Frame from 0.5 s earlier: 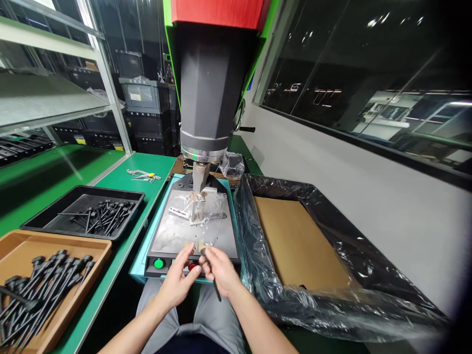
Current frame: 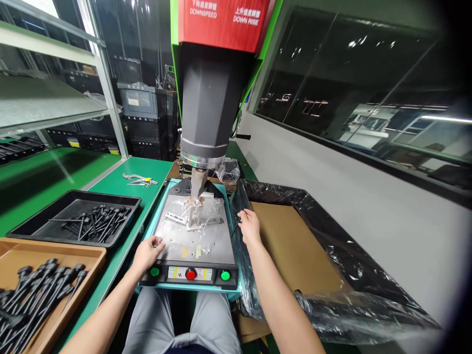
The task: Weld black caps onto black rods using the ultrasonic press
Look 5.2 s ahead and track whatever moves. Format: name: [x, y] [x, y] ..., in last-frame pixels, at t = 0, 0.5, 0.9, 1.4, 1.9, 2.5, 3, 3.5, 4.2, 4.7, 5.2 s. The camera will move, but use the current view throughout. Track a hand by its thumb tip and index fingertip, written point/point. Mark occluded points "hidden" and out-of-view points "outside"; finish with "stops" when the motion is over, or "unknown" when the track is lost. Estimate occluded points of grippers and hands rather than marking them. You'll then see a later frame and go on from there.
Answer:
black rod with cap: [236, 226] [212, 255] [195, 212] [193, 207] [193, 209] stops
clear plastic film: [193, 216] [185, 221] [183, 224] [181, 220] [181, 221] [186, 223] [187, 222] [189, 219] [189, 219] [189, 219] [187, 222]
left hand: [166, 244]/[161, 244] [165, 234]/[164, 233] [168, 238]/[167, 237] [170, 235]/[170, 235] [170, 236]/[170, 236] [176, 243]/[172, 245] [176, 244]/[172, 248] [161, 276]/[154, 285] [163, 273]/[155, 285] [167, 252]/[164, 250] [181, 243]/[179, 244]
right hand: [240, 210]/[242, 210] [202, 235]/[207, 235] [200, 209]/[202, 205] [192, 201]/[194, 199] [195, 200]/[195, 197] [220, 222]/[221, 214] [215, 241]/[217, 239] unknown

